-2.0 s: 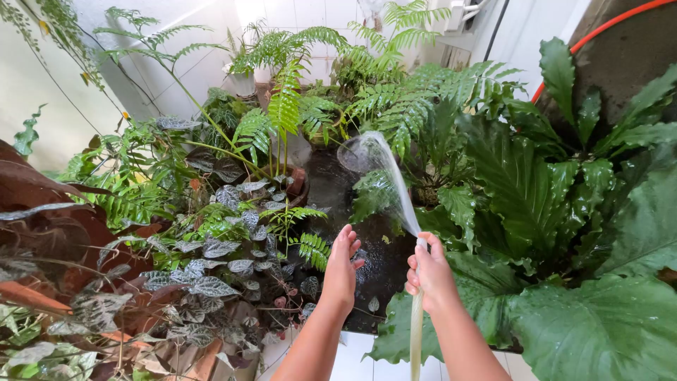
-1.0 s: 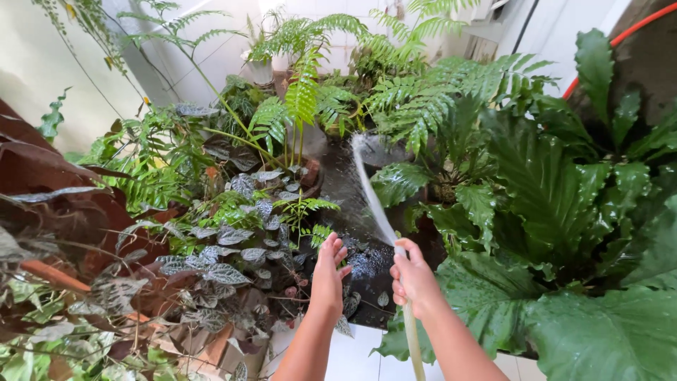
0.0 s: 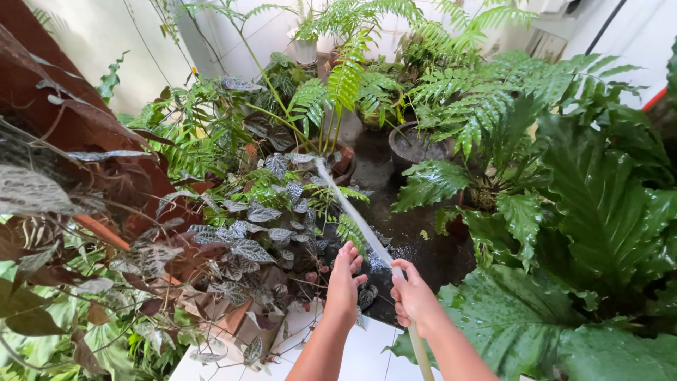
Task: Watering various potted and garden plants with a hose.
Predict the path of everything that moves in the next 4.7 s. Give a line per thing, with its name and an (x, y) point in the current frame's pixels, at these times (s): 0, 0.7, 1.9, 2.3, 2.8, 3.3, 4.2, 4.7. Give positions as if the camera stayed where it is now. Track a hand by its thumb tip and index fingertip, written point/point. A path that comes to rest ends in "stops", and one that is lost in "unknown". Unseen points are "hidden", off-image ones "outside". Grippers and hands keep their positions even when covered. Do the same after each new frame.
right hand: (394, 279)/(389, 268) (394, 284)/(389, 271) (396, 279)/(391, 267) (396, 273)/(391, 260) (403, 270)/(400, 257) (407, 269)/(404, 256) (398, 277)/(394, 264) (397, 280)/(393, 270)

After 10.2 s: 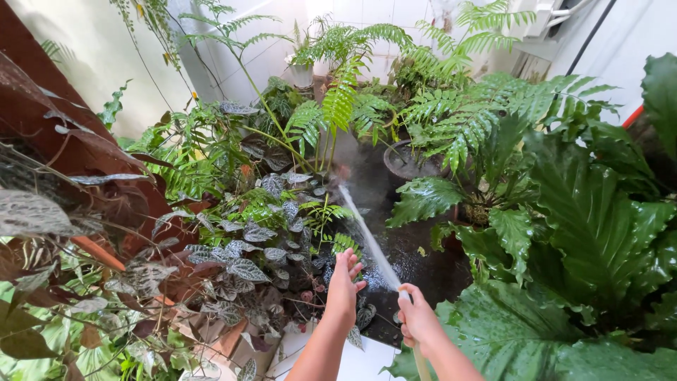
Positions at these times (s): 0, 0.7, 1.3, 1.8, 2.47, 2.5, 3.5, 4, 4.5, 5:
pale yellow garden hose: (417, 352) (417, 347) (414, 355) (434, 342) (444, 339) (444, 338) (446, 333) (442, 333) (438, 331) (432, 332)
left hand: (341, 255)/(351, 249) (337, 257)/(347, 250) (341, 254)/(353, 248) (345, 251)/(356, 245) (352, 248)/(363, 242) (352, 248)/(363, 241) (333, 235)/(352, 222) (323, 236)/(343, 221) (317, 238)/(337, 224) (311, 241)/(331, 226)
right hand: (401, 301)/(398, 291) (399, 293)/(396, 282) (393, 302)/(389, 291) (429, 283)/(427, 275) (438, 277)/(434, 272) (436, 278)/(432, 272) (440, 263)/(435, 257) (436, 262)/(431, 257) (430, 262)/(424, 255) (418, 265)/(413, 256)

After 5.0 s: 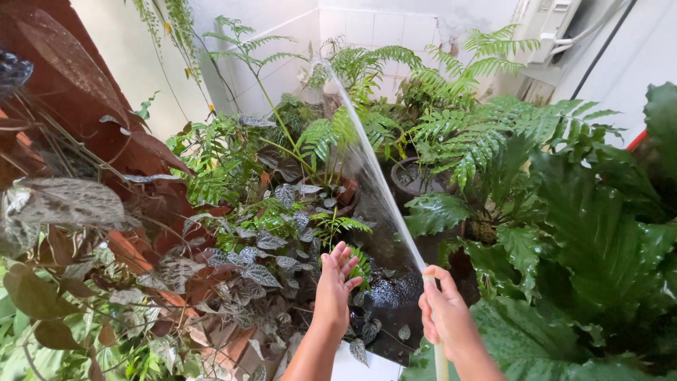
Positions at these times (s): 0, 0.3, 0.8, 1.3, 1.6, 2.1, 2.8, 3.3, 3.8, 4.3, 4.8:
pale yellow garden hose: (440, 350) (434, 352) (431, 354) (432, 354) (432, 354) (429, 355) (430, 356) (428, 357) (417, 363) (417, 365) (462, 350)
left hand: (324, 255)/(342, 243) (320, 258)/(337, 245) (320, 258)/(338, 246) (322, 260)/(338, 248) (322, 260)/(338, 248) (322, 259)/(338, 248) (320, 262)/(338, 251) (320, 264)/(336, 252) (308, 270)/(326, 256) (301, 269)/(319, 256) (330, 261)/(348, 249)
right hand: (427, 284)/(422, 275) (417, 288)/(411, 280) (412, 292)/(407, 284) (413, 293)/(407, 287) (413, 292)/(408, 286) (410, 293)/(404, 288) (411, 294)/(405, 289) (407, 295)/(401, 290) (379, 304)/(373, 300) (384, 302)/(378, 297) (473, 287)/(470, 282)

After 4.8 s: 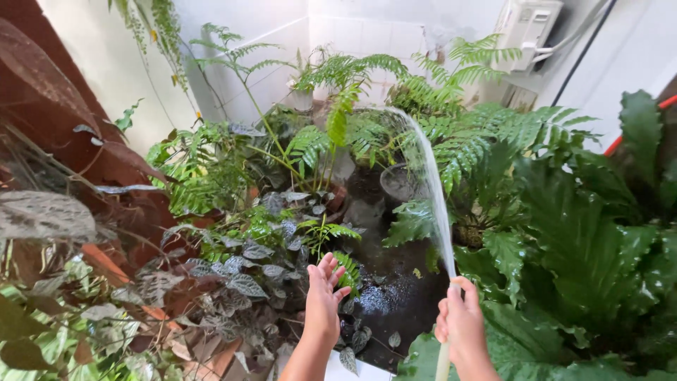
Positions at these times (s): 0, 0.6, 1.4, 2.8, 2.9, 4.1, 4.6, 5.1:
pale yellow garden hose: (444, 351) (473, 360) (485, 365) (470, 379) outside outside (457, 379) (455, 380)
left hand: (311, 267)/(330, 255) (352, 257)/(371, 246) (356, 251)/(378, 240) (355, 254)/(376, 244) (355, 256)/(375, 247) stops
right hand: (453, 288)/(450, 283) (489, 289)/(487, 282) (499, 290)/(496, 284) (475, 317)/(473, 310) (469, 320)/(467, 313) (466, 321)/(464, 314) (462, 315)/(458, 308) (457, 316)/(454, 308)

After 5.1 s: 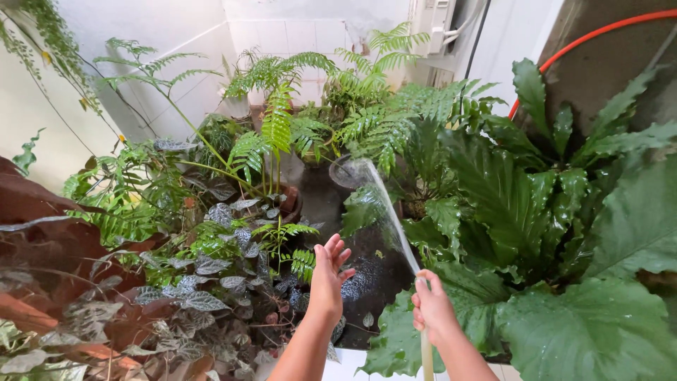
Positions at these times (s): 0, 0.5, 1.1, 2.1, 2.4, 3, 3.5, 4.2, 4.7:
pale yellow garden hose: (426, 341) (428, 342) (428, 337) (430, 334) (431, 341) (416, 338) (410, 327) (473, 358) (470, 359)
left hand: (318, 247)/(337, 236) (315, 246)/(335, 234) (317, 247)/(335, 236) (322, 234)/(341, 223) (321, 239)/(340, 227) (353, 246)/(369, 236) (378, 241)/(391, 235) (535, 296)/(533, 277) (535, 301)/(543, 280)
right hand: (419, 282)/(415, 276) (420, 282)/(416, 278) (423, 274)/(421, 270) (429, 260)/(427, 256) (424, 262)/(422, 255) (411, 250)/(409, 246) (411, 241)/(411, 233) (562, 278)/(569, 274) (556, 284)/(571, 278)

